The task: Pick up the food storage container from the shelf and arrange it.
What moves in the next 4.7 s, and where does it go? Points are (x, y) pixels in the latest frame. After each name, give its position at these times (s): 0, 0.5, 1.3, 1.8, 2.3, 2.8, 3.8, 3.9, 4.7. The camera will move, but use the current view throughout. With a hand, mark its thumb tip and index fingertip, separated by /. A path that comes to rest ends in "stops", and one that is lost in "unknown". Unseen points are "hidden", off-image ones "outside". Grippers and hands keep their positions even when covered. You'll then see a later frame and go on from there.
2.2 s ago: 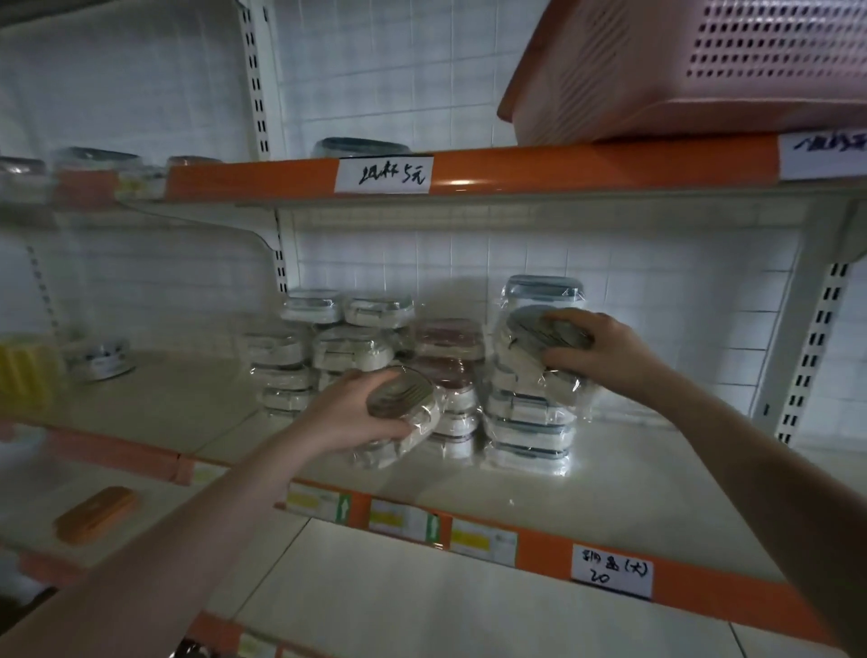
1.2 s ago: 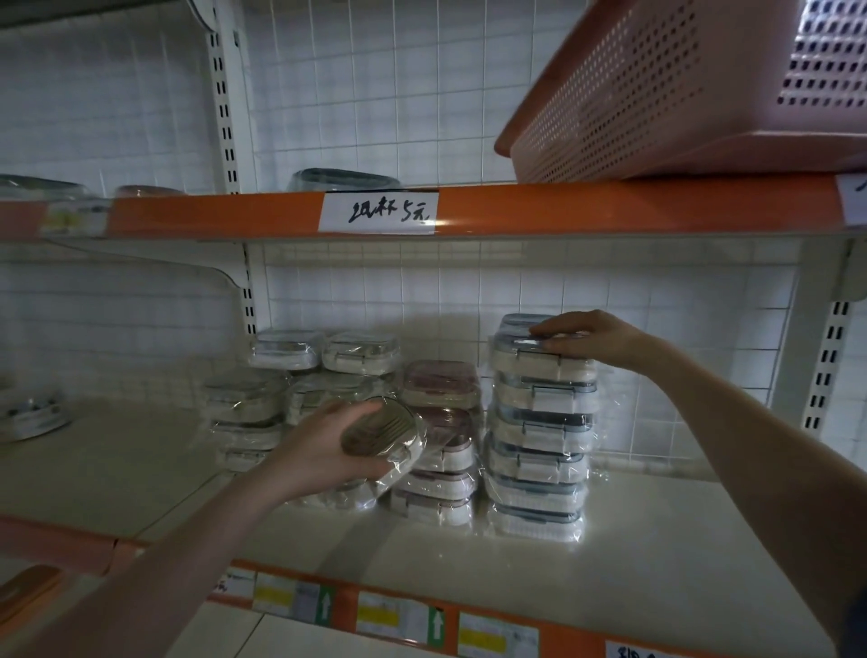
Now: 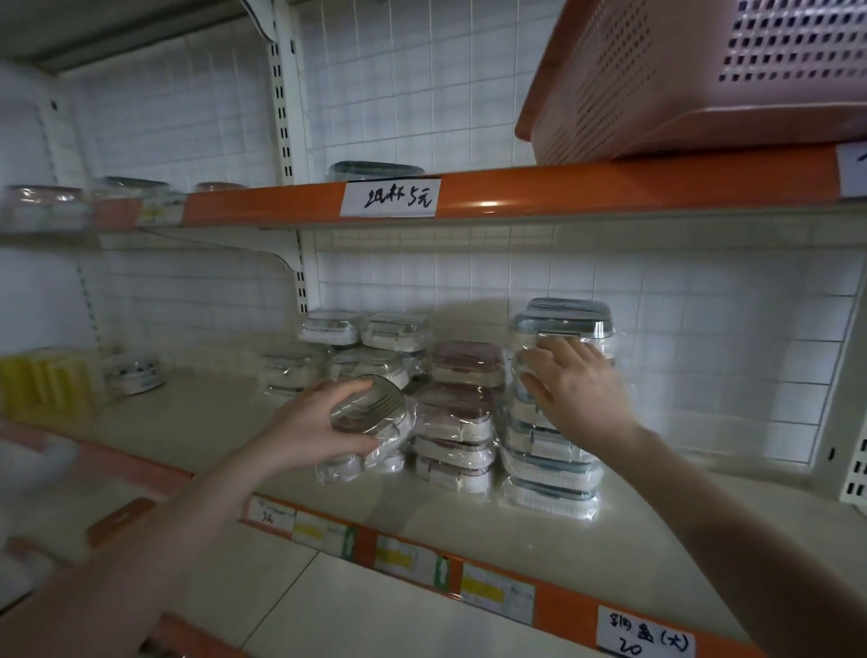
green-lidded food container in plastic wrap: (366, 425) (255, 428) (228, 328) (252, 327) (266, 330) (249, 333) (298, 360) hidden hidden
left hand: (380, 442)/(378, 375) (297, 453)/(318, 387) (275, 348)/(304, 311) (296, 343)/(322, 321) (299, 330)/(323, 318) (286, 347)/(292, 327) (539, 579)/(524, 529) (620, 642)/(592, 583) outside
right hand: (530, 368)/(531, 368) (429, 414)/(431, 398) (407, 398)/(417, 383) (427, 402)/(440, 387) (424, 401)/(437, 389) (420, 416)/(441, 402) outside outside outside

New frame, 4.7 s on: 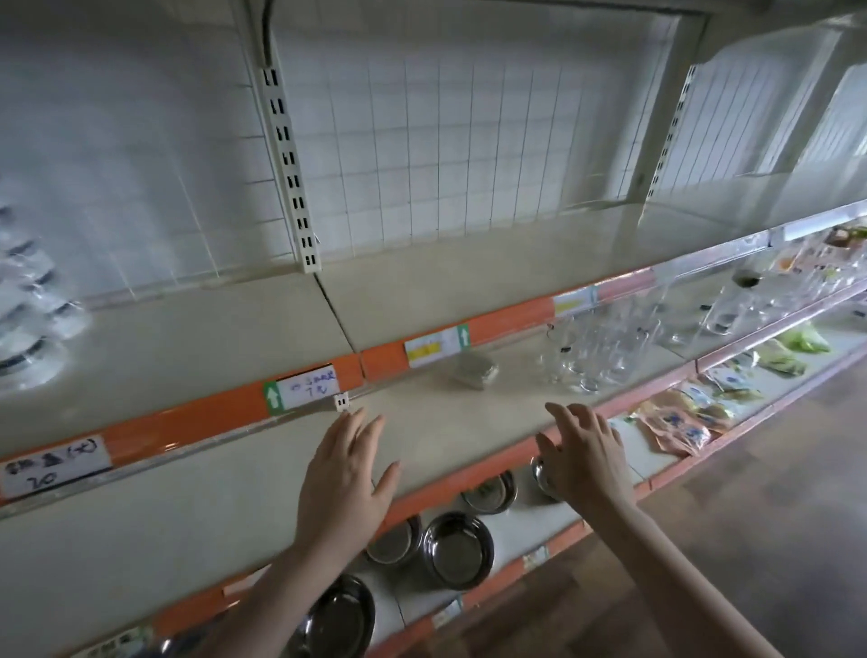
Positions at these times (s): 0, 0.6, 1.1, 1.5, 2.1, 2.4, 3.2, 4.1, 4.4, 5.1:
green-lidded food container in plastic wrap: (475, 369) (475, 369) (475, 369) (475, 369) (481, 374) (478, 379) (501, 396) outside hidden hidden
left hand: (396, 460)/(377, 427) (503, 435)/(480, 412) (493, 394)/(494, 357) (463, 369)/(483, 342) (468, 371)/(483, 354) (466, 380)/(483, 357) (524, 410)/(485, 373) outside/(27, 611) unknown
right hand: (542, 442)/(550, 411) (604, 422)/(607, 391) (595, 408)/(598, 385) (580, 425)/(584, 405) (580, 440)/(581, 419) (579, 436)/(579, 419) (574, 407)/(574, 413) (352, 502)/(352, 496) (47, 614)/(20, 616) outside

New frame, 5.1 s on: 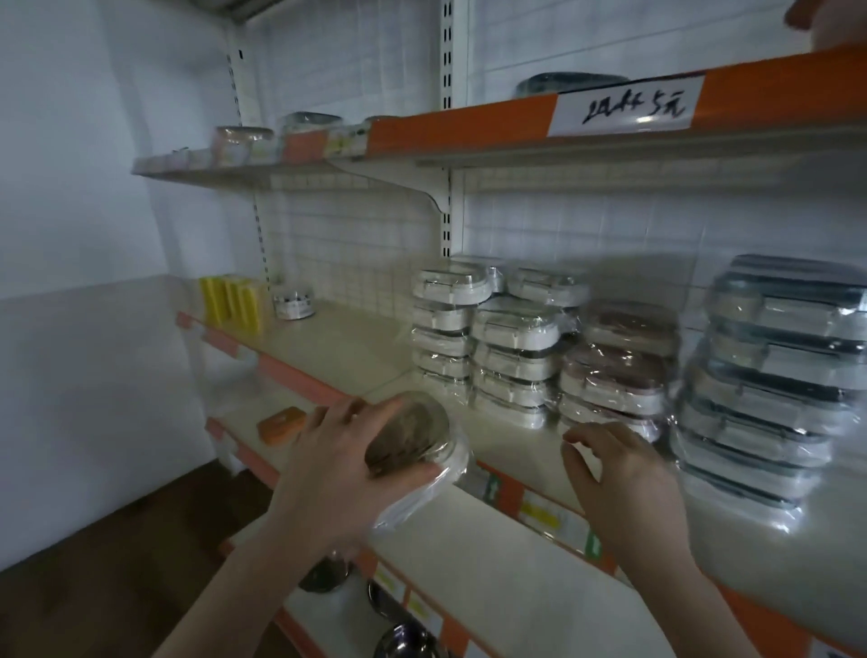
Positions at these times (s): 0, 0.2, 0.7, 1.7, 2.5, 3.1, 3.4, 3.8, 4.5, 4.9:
green-lidded food container in plastic wrap: (410, 454) (417, 397) (470, 302) (529, 298) stops
left hand: (435, 472)/(416, 391) (437, 409)/(429, 349) (482, 312)/(504, 264) (536, 308)/(569, 283) (411, 319)/(405, 297) (367, 346)/(369, 320) (361, 366)/(364, 339) (381, 311)/(392, 283) (431, 291)/(458, 263) (427, 287)/(451, 260)
right hand: (571, 452)/(574, 448) (564, 426)/(563, 418) (568, 414)/(566, 409) (599, 423)/(601, 422) (524, 427)/(526, 426) (447, 421)/(451, 400) (439, 415)/(451, 395) (443, 407)/(451, 386) (435, 373)/(452, 380) (443, 379)/(473, 371)

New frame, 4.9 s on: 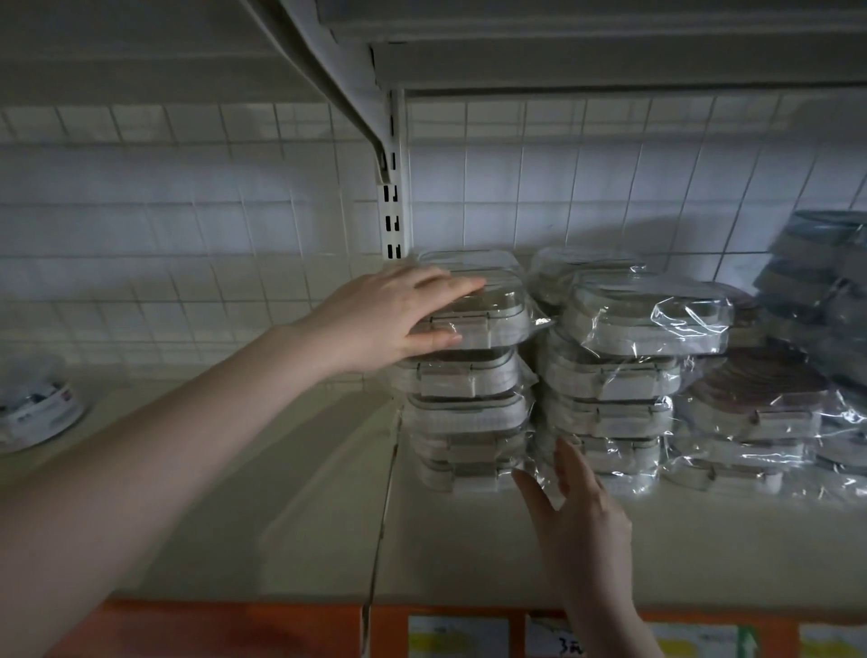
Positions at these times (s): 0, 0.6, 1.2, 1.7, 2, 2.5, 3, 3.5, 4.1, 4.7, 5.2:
green-lidded food container in plastic wrap: (470, 313) (466, 314) (467, 312) (476, 315) (481, 313) (476, 316) (474, 313) (466, 315) (469, 314) (463, 324) (538, 312)
left hand: (461, 333)/(487, 273) (452, 333)/(479, 271) (464, 350)/(481, 266) (467, 371)/(489, 264) (478, 372)/(496, 266) (457, 372)/(493, 268) (454, 369)/(489, 265) (450, 367)/(483, 264) (448, 371)/(483, 265) (484, 366)/(491, 265) (637, 325)/(624, 233)
right hand: (511, 478)/(549, 444) (489, 425)/(517, 436) (495, 422)/(521, 451) (505, 427)/(523, 454) (506, 442)/(524, 457) (492, 456)/(509, 440) (483, 435)/(514, 434) (499, 409)/(512, 441) (511, 409)/(521, 452) (600, 478)/(621, 466) (670, 464)/(690, 473)

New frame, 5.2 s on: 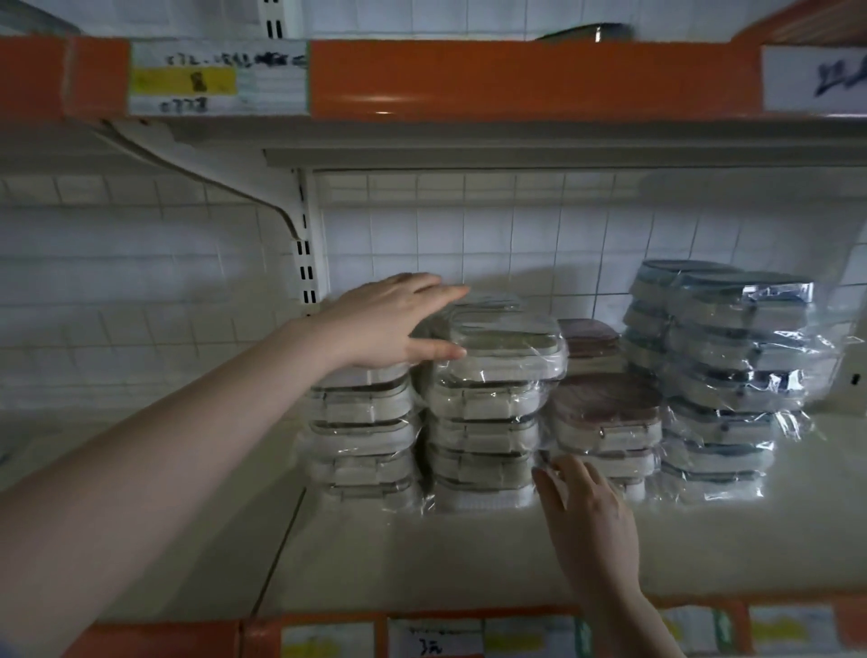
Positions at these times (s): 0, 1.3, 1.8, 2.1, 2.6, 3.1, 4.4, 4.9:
green-lidded food container in plastic wrap: (501, 347) (483, 346) stops
left hand: (468, 353)/(472, 280) (465, 367)/(502, 314) (480, 403)/(525, 307) (487, 398)/(524, 307) (485, 400)/(524, 306) (482, 401)/(523, 307) (478, 400)/(520, 311) (532, 387)/(547, 298)
right hand: (534, 475)/(550, 482) (519, 451)/(526, 461) (524, 470)/(532, 444) (522, 482)/(532, 462) (526, 466)/(536, 465) (527, 427)/(540, 460) (526, 492)/(517, 491) (594, 512)/(610, 491)

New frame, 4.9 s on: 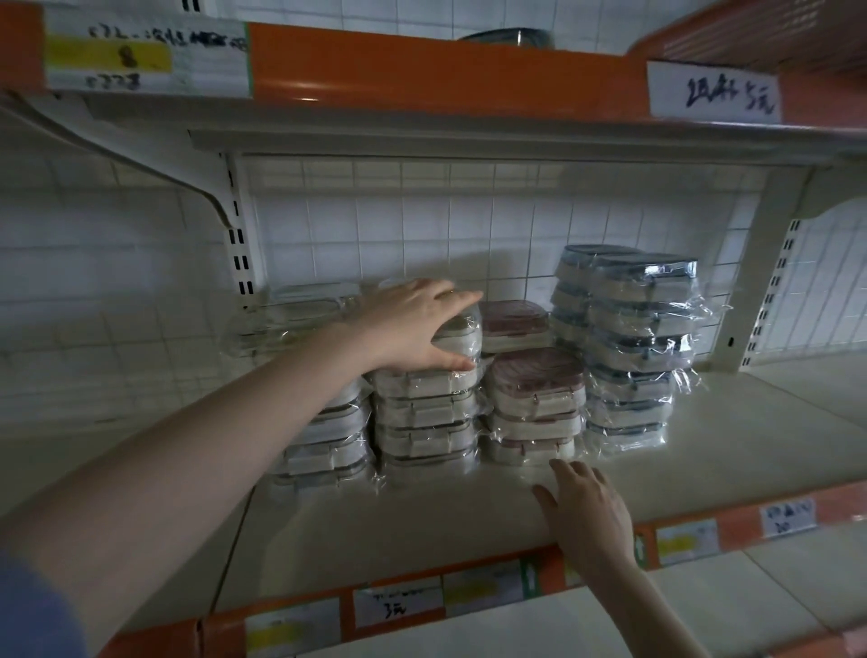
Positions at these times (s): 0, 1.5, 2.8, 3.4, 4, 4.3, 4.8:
left hand: (475, 362)/(484, 280) (538, 403)/(552, 348) (523, 336)/(536, 303) (584, 384)/(576, 339) (572, 391)/(561, 350) (570, 390)/(560, 350) (579, 389)/(568, 348)
right hand: (533, 470)/(546, 451) (573, 430)/(571, 438) (578, 416)/(578, 429) (590, 478)/(598, 458) (577, 440)/(572, 440) (581, 428)/(566, 431) (578, 455)/(594, 457)

